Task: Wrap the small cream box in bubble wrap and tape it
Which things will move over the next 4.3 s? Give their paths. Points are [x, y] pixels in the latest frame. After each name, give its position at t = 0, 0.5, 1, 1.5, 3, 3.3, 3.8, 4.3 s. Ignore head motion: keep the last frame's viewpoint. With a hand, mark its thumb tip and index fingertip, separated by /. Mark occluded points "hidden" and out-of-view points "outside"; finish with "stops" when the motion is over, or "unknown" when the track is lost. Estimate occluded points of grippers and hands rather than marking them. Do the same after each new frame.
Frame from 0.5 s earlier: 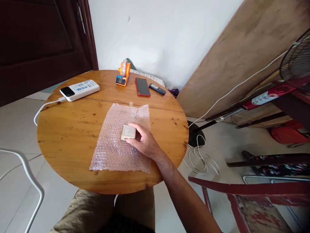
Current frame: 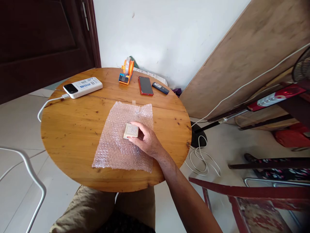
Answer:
small cream box: [131, 131] [131, 131] [131, 130] [131, 132] [134, 136] [133, 137] [131, 138] [130, 138]
bubble wrap sheet: [126, 138] [126, 138] [126, 138] [127, 136] [135, 129] [134, 125] [127, 127] [126, 136]
right hand: [131, 138]/[128, 123] [131, 139]/[130, 122] [133, 139]/[130, 124] [132, 139]/[129, 124] [140, 158]/[145, 128] [138, 148]/[129, 130] [143, 148]/[139, 139] [134, 145]/[128, 129]

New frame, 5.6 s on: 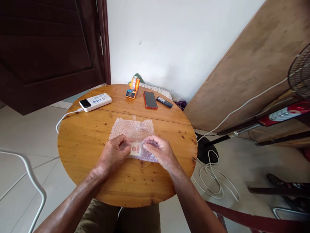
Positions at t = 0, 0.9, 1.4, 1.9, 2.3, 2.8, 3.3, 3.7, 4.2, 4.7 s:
small cream box: [136, 150] [134, 151] [131, 150] [129, 150] [131, 152] [139, 150] [138, 151] stops
bubble wrap sheet: [134, 138] [133, 138] [129, 139] [126, 139] [132, 137] [138, 142] [139, 142] [138, 141] [141, 140] [141, 139]
left hand: [129, 146]/[129, 148] [128, 147]/[131, 142] [115, 146]/[116, 141] [115, 149]/[114, 147] [132, 147]/[129, 149] [132, 152]/[136, 154] [134, 152]/[137, 149] [135, 152]/[139, 149] [135, 152]/[139, 149] [136, 153]/[140, 153]
right hand: [145, 144]/[144, 143] [135, 159]/[132, 151] [135, 156]/[131, 150] [138, 154]/[130, 149] [136, 153]/[129, 144] [150, 153]/[147, 138] [155, 153]/[155, 155] [154, 150]/[151, 152] [149, 149]/[153, 153] [142, 143]/[148, 131]

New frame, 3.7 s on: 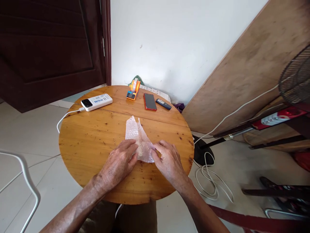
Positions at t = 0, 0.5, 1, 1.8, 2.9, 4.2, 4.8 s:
bubble wrap sheet: [139, 140] [141, 140] [141, 139] [135, 138] [137, 137] [138, 142] [137, 153]
left hand: [135, 152]/[139, 149] [135, 151]/[139, 149] [136, 152]/[140, 152] [135, 149]/[136, 143] [134, 150]/[141, 144] [133, 150]/[134, 143] [131, 151]/[133, 148]
right hand: [153, 150]/[151, 151] [149, 149]/[152, 153] [143, 143]/[148, 132] [142, 152]/[143, 132] [140, 137]/[133, 139] [142, 141]/[143, 141] [145, 159]/[137, 158]

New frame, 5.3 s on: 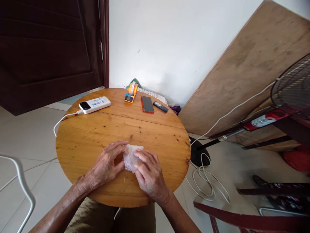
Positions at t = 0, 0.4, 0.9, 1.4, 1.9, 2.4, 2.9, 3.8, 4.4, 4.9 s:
small cream box: [134, 157] [134, 157] [134, 152] [134, 150] [134, 151] [134, 151] [134, 150] [133, 146] stops
bubble wrap sheet: [133, 157] [133, 157] [134, 149] [134, 147] stops
left hand: [124, 159]/[127, 154] [126, 159]/[129, 155] [131, 144]/[127, 147] [136, 145]/[136, 139] [135, 147]/[132, 132] [135, 148]/[133, 133] [135, 145]/[135, 137] [132, 142]/[132, 137] [133, 142]/[131, 132] [133, 141]/[132, 134]
right hand: [140, 166]/[133, 168] [139, 163]/[132, 166] [138, 144]/[139, 145] [135, 148]/[137, 140] [135, 146]/[135, 140] [137, 135]/[135, 137] [136, 137]/[132, 139] [136, 137]/[131, 138] [139, 138]/[134, 140] [137, 147]/[132, 144]

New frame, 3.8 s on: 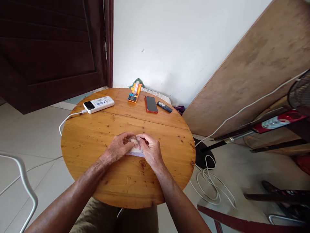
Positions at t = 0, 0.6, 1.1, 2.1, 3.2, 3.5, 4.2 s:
left hand: [136, 143]/[135, 137] [137, 142]/[134, 132] [136, 142]/[135, 134] [136, 142]/[135, 134] [130, 139]/[127, 128] [133, 143]/[130, 128] [134, 143]/[133, 129]
right hand: [139, 138]/[134, 139] [143, 138]/[137, 140] [140, 147]/[135, 145] [141, 156]/[136, 145] [140, 150]/[144, 131] [139, 152]/[142, 132] [139, 151]/[136, 138]

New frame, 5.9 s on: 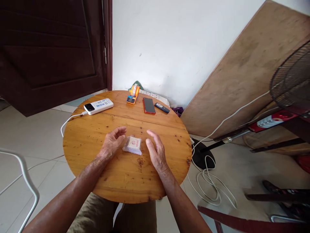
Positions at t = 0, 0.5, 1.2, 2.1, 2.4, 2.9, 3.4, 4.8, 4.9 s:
small cream box: [134, 144] [134, 144] [133, 144] [136, 145] [135, 147] [133, 150] [134, 150] [135, 144] [135, 144]
bubble wrap sheet: [133, 146] [133, 146] [133, 145] [135, 142] [136, 141] [137, 142] [135, 142] [137, 137] [135, 135]
left hand: [128, 136]/[126, 129] [126, 136]/[125, 131] [129, 139]/[128, 133] [136, 152]/[132, 129] [140, 153]/[132, 127] [135, 143]/[132, 128] [132, 143]/[132, 132] [120, 136]/[122, 134] [117, 133]/[118, 131]
right hand: [147, 140]/[146, 132] [139, 148]/[139, 137] [138, 142]/[135, 138] [142, 127]/[140, 129] [144, 121]/[143, 123] [145, 111]/[144, 113] [144, 122]/[144, 123] [152, 132]/[151, 132] [152, 134]/[151, 131]

